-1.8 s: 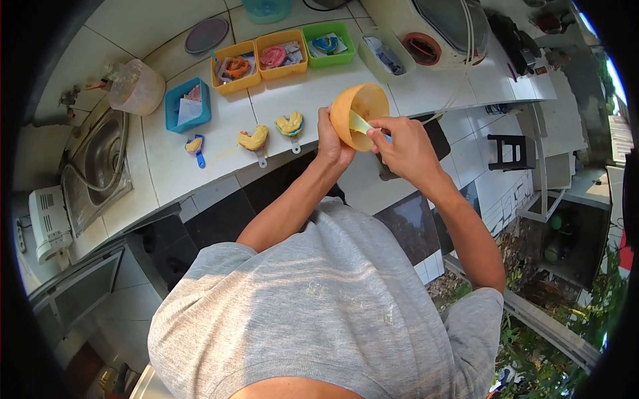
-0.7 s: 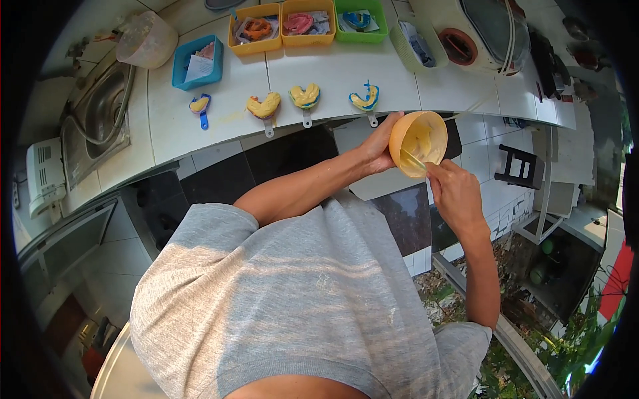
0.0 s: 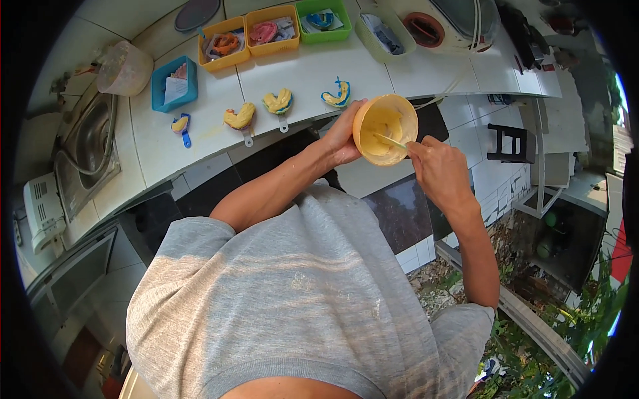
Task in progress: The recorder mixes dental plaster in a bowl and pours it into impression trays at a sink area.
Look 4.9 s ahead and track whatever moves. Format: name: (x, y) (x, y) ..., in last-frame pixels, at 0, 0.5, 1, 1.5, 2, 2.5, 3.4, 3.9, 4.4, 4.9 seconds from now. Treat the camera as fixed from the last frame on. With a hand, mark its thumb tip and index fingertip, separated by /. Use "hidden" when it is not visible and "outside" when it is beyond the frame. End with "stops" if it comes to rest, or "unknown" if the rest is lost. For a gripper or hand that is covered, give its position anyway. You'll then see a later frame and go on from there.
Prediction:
yellow mixing bowl: (385, 130) (394, 139) (390, 134) (387, 124) (383, 109) (388, 145) (366, 102) (346, 101) (359, 107) (356, 108)
green-blue spatula: (396, 143) (408, 136) (400, 132) (399, 148) (391, 140) (401, 120) (371, 117) (356, 139) (381, 105) (371, 104)
left hand: (369, 100)/(392, 106) (377, 111)/(398, 118) (372, 107)/(396, 116) (368, 96)/(382, 105) (350, 86)/(366, 96) (386, 111)/(398, 138) (327, 77)/(365, 75) (305, 92)/(327, 73) (317, 86)/(349, 79) (317, 87)/(351, 80)
right hand: (415, 146)/(415, 144) (422, 151)/(419, 144) (420, 152)/(414, 141) (414, 149)/(412, 146) (410, 136)/(406, 130) (424, 125)/(410, 111) (408, 134)/(396, 119) (367, 152)/(364, 157) (402, 118)/(395, 108) (402, 127)/(398, 124)

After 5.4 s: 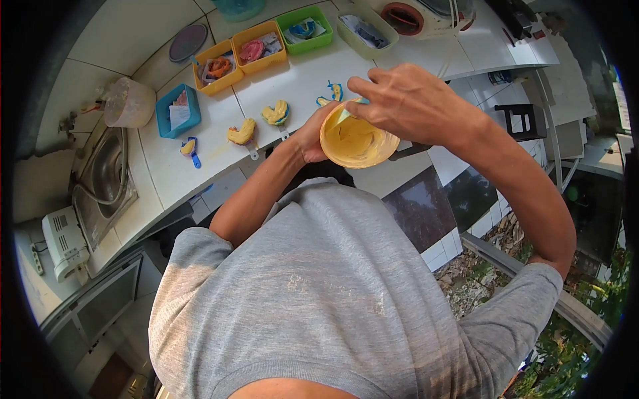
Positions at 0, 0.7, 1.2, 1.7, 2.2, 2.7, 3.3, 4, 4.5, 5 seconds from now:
yellow mixing bowl: (358, 138) (365, 105) (383, 124) (361, 136) (332, 140) (359, 122) (368, 109) (340, 109) (341, 117) (341, 124)
green-blue spatula: (346, 113) (379, 116) (392, 132) (363, 160) (336, 151) (382, 139) (393, 105) (356, 93) (354, 112) (347, 108)
left hand: (340, 99)/(366, 108) (334, 88)/(359, 80) (351, 108)/(373, 100) (330, 125)/(349, 114) (307, 136)/(321, 120) (334, 124)/(352, 107) (336, 116)/(350, 94) (305, 117)/(319, 93) (311, 119)/(321, 97) (312, 128)/(322, 106)
right hand: (379, 109)/(370, 103) (410, 122)/(400, 110) (420, 142)/(408, 127) (377, 167)/(379, 167) (370, 147)/(364, 143) (404, 125)/(398, 121) (417, 91)/(412, 91) (388, 98)/(383, 95) (380, 109)/(371, 106) (382, 109)/(371, 108)

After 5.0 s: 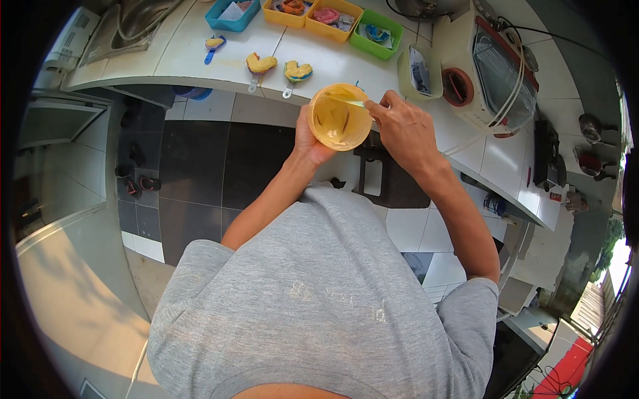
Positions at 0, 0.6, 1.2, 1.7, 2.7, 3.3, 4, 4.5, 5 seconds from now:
yellow mixing bowl: (339, 117) (329, 117) (330, 123) (324, 119) (328, 122) (344, 135) (399, 92) stops
green-blue spatula: (355, 103) (349, 131) (341, 151) (349, 129) (335, 140) (347, 150) (407, 105) (405, 105) (399, 103)
left hand: (315, 100)/(338, 92) (306, 104)/(330, 92) (307, 111)/(326, 102) (301, 106)/(322, 98) (299, 103)/(322, 94) (310, 120)/(329, 116) (367, 90)/(391, 95) (357, 137)/(360, 140) (324, 113)/(327, 113)
right hand: (381, 126)/(374, 119) (359, 139)/(363, 144) (359, 148)/(360, 153) (359, 138)/(363, 140) (354, 154)/(352, 147) (363, 167)/(354, 166) (418, 117)/(416, 117) (418, 112)/(418, 113) (417, 105)/(416, 106)

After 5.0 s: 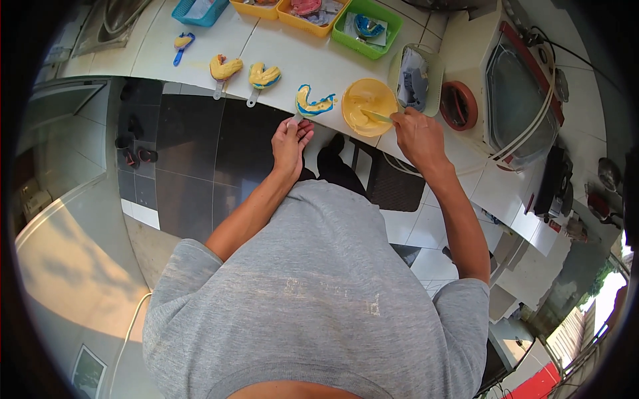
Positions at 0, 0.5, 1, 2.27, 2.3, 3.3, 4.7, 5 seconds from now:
green-blue spatula: (380, 117) (374, 132) (390, 131) (396, 111) (397, 110) (382, 127) (409, 127) (405, 125)
metal tray with blue impression: (313, 103) (333, 88) (345, 77) (357, 83) (358, 82) (351, 89) (371, 94) (371, 97)
left hand: (296, 119)/(300, 119) (309, 103)/(316, 103) (307, 75)/(317, 85) (327, 70)/(339, 83) (327, 70)/(339, 83) (317, 87)/(328, 95) (339, 80)/(350, 92) (339, 83)/(350, 96)
right hand: (402, 123)/(402, 123) (391, 135)/(386, 130) (410, 144)/(405, 139) unknown

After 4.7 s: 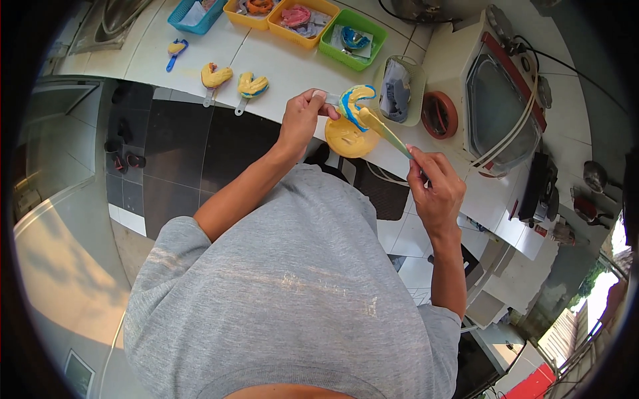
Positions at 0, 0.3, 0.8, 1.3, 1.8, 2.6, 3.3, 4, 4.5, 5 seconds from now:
green-blue spatula: (388, 135) (384, 133) (377, 131) (378, 126) (412, 142) (397, 143) (403, 148) (357, 146) (370, 151) (406, 136)
metal tray with blue impression: (352, 104) (353, 107) (352, 107) (352, 107) (348, 100) (346, 99) (330, 91) (336, 103) (332, 92) (358, 98)
left hand: (323, 91)/(333, 102) (323, 93)/(333, 106) (322, 94)/(331, 107) (320, 93)/(330, 106) (313, 85)/(321, 98) (311, 92)/(318, 102) (296, 91)/(305, 101) (304, 107)/(312, 113) (299, 91)/(308, 100) (325, 88)/(337, 99)
right hand: (415, 166)/(412, 147) (410, 166)/(404, 145) (403, 162)/(395, 139) (404, 159)/(398, 137) (434, 172)/(434, 150) (426, 175)/(422, 153) (414, 167)/(416, 153) (363, 153)/(365, 152) (387, 165)/(382, 163) (426, 160)/(428, 149)

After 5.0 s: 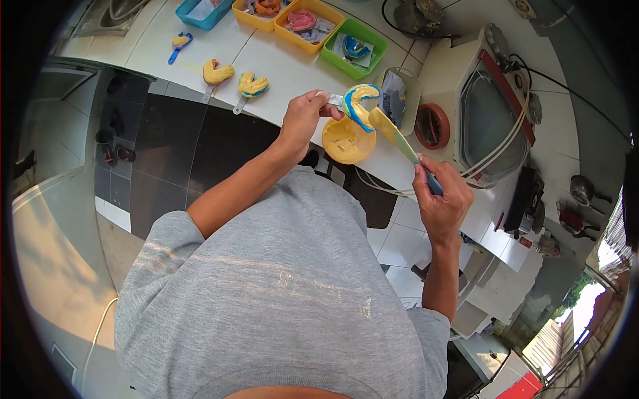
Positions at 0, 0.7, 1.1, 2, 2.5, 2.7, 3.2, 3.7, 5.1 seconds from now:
green-blue spatula: (402, 144) (390, 131) (412, 137) (400, 141) (400, 136) (420, 143) (352, 148) (341, 152) (388, 146)
metal tray with blue impression: (357, 105) (358, 103) (355, 101) (356, 109) (358, 117) (342, 106) (338, 102) (339, 105) (359, 119)
left hand: (326, 93)/(336, 105) (327, 92)/(336, 103) (321, 91)/(328, 102) (322, 96)/(329, 108) (325, 97)/(333, 113) (309, 92)/(319, 104) (306, 98)/(312, 106) (308, 101)/(315, 108) (329, 101)/(340, 116)
right hand: (420, 167)/(423, 157) (415, 161)/(414, 147) (431, 166)/(430, 147) (427, 173)/(422, 148) (428, 169)/(424, 141) (433, 170)/(433, 148) (362, 157)/(363, 160) (351, 161)/(345, 161) (404, 172)/(408, 156)

